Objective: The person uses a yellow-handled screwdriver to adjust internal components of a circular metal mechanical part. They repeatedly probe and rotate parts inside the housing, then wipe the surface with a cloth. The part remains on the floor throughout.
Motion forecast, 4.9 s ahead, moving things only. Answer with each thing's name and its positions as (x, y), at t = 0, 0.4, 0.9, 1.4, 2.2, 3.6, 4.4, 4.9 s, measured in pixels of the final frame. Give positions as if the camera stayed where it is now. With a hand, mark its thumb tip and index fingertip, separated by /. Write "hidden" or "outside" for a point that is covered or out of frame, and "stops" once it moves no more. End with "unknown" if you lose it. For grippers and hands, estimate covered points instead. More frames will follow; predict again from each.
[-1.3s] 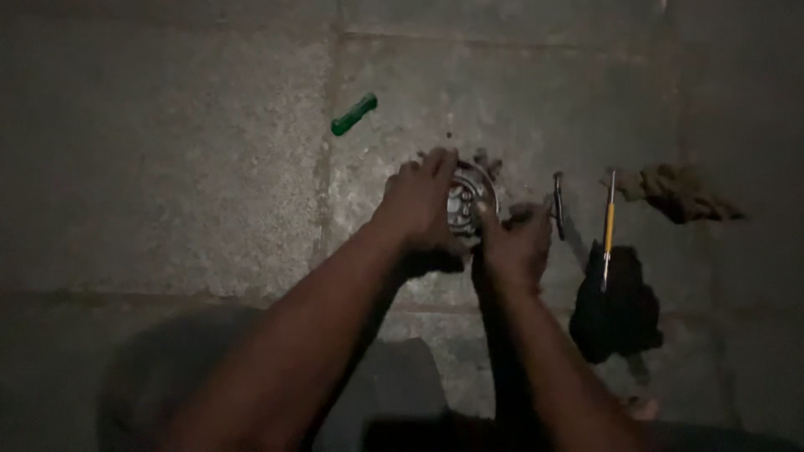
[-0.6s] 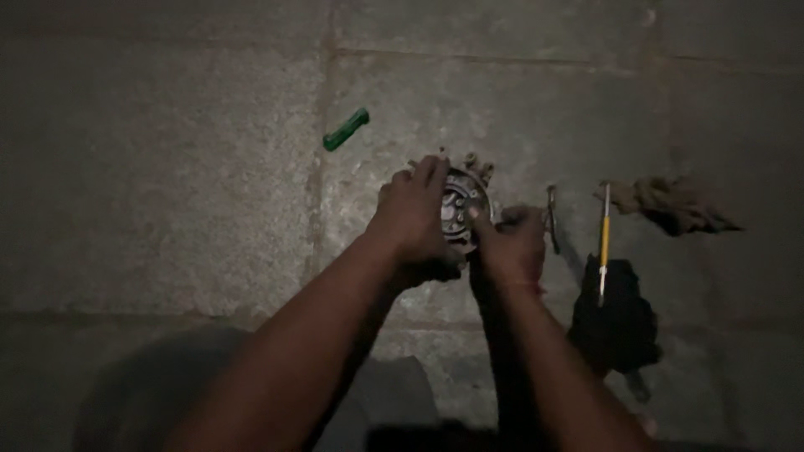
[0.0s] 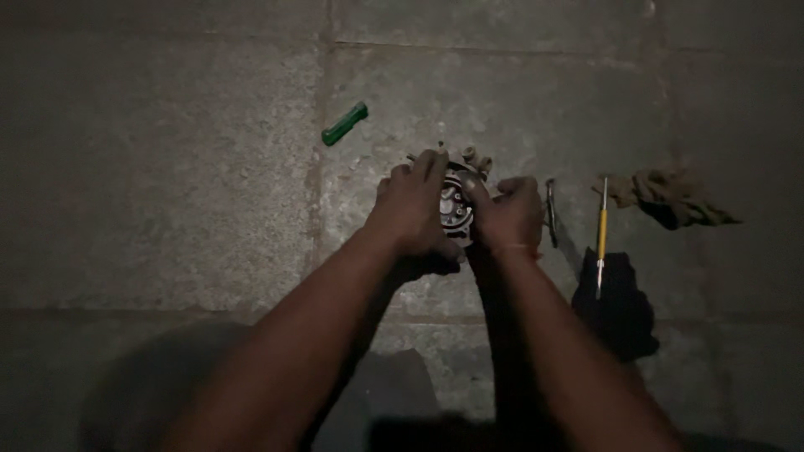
circular metal mechanical part: (448, 205) (449, 203) (449, 202) (449, 203) (449, 203) (466, 229) stops
left hand: (453, 254)/(440, 151) (456, 254)/(439, 148) (453, 256)/(437, 149) (453, 258)/(438, 150) (454, 258)/(439, 150) (476, 295)/(453, 162) (470, 295)/(447, 164) (465, 297)/(446, 168)
right hand: (462, 186)/(503, 195) (463, 195)/(504, 197) (468, 191)/(500, 201) (469, 189)/(501, 202) (467, 185)/(502, 198) (494, 232)/(509, 222) (478, 199)/(546, 182) (481, 207)/(540, 188)

